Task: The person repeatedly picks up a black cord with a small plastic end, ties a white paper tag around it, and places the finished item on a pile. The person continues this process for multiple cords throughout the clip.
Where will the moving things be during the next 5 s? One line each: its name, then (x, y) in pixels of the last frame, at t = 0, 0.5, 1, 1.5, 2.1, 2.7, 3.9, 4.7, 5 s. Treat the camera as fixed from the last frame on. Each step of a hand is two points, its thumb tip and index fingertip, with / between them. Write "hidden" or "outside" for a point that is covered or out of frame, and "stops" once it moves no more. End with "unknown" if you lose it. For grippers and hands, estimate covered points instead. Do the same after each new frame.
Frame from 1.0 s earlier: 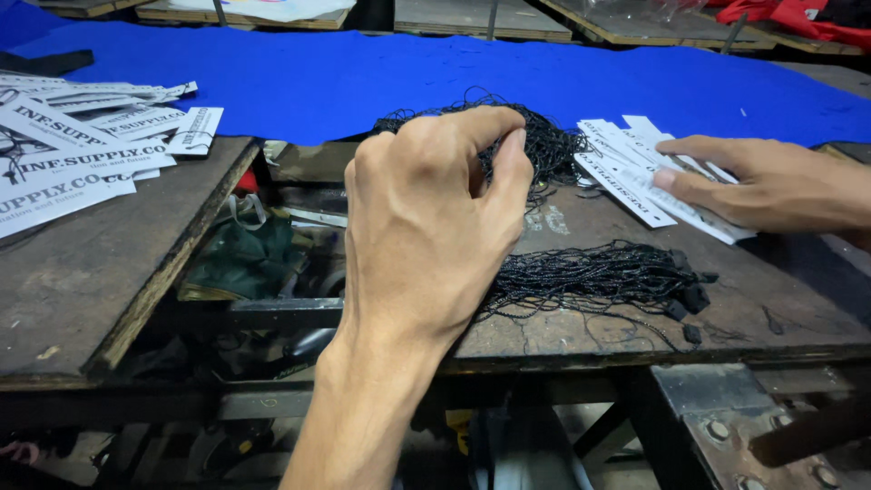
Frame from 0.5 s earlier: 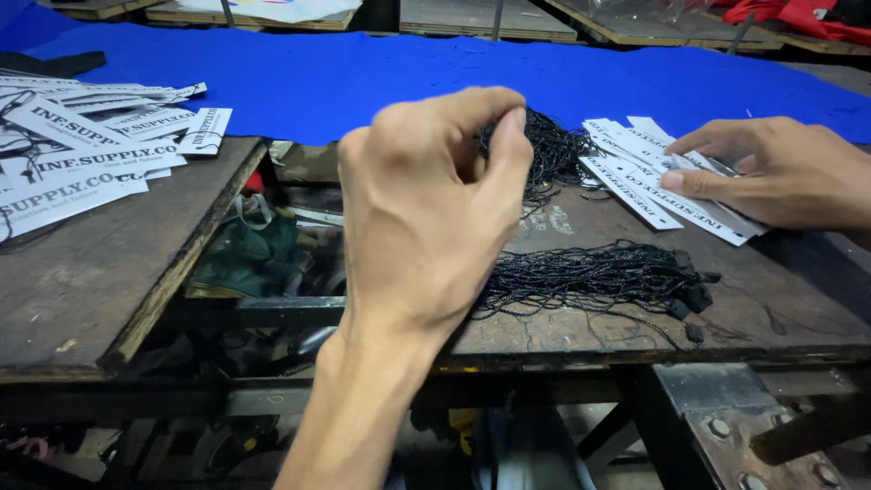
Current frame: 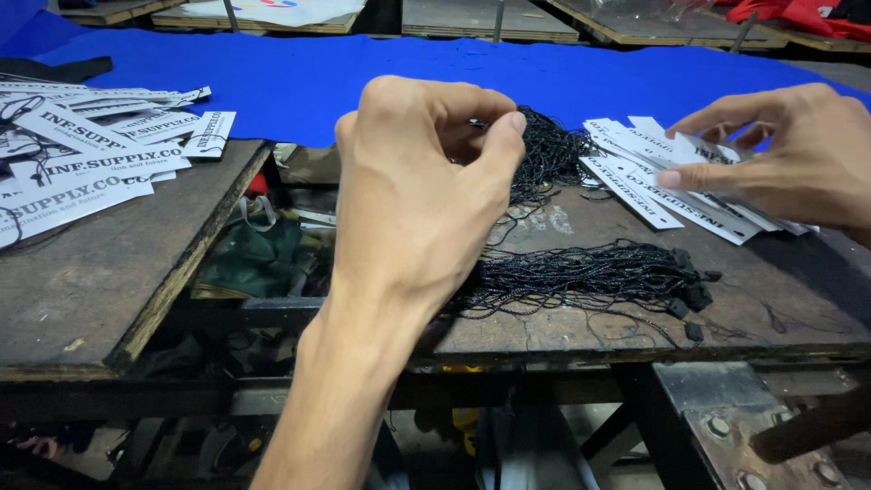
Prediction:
white paper tag: hidden (590, 130) (526, 131) (533, 158) (543, 150) (547, 134) (549, 104) (529, 115) (537, 112)
left hand: (512, 117)/(530, 143) (545, 119)/(548, 107) (466, 137)/(473, 95) (484, 148)/(491, 119) (489, 147)/(496, 115) (419, 229)/(412, 255) (461, 136)/(468, 154) (470, 77)/(463, 75) (483, 86)/(476, 86)
right hand: (656, 182)/(674, 135) (543, 191)/(548, 69) (605, 120)/(607, 98) (669, 233)/(649, 224) (553, 198)/(532, 156) (552, 190)/(543, 140) (549, 168)/(533, 141) (549, 189)/(518, 154) (560, 190)/(526, 154)

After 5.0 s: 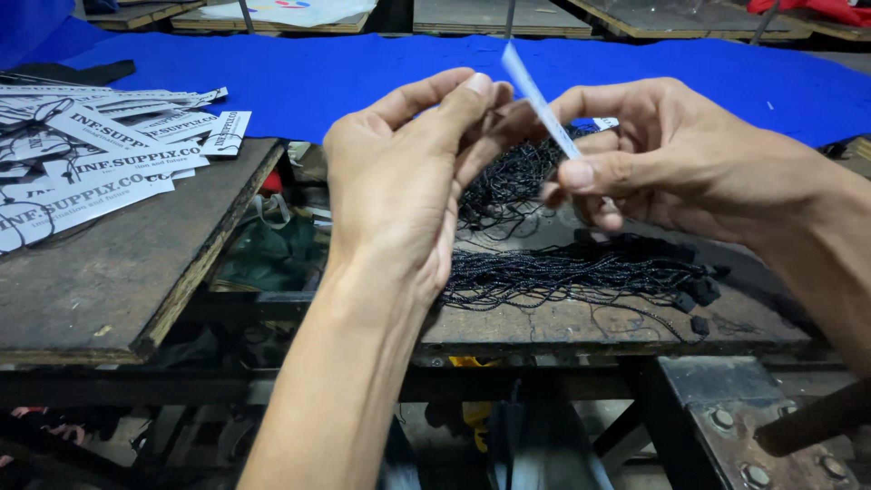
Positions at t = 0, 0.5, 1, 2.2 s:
white paper tag: (543, 108) (614, 146) (583, 135) (550, 162)
left hand: (489, 83)/(482, 83) (402, 100)/(394, 95) (413, 69)/(398, 62) (491, 166)/(499, 164)
right hand: (566, 185)/(532, 150) (634, 177)/(609, 175) (601, 144)/(590, 178) (560, 159)/(544, 158)

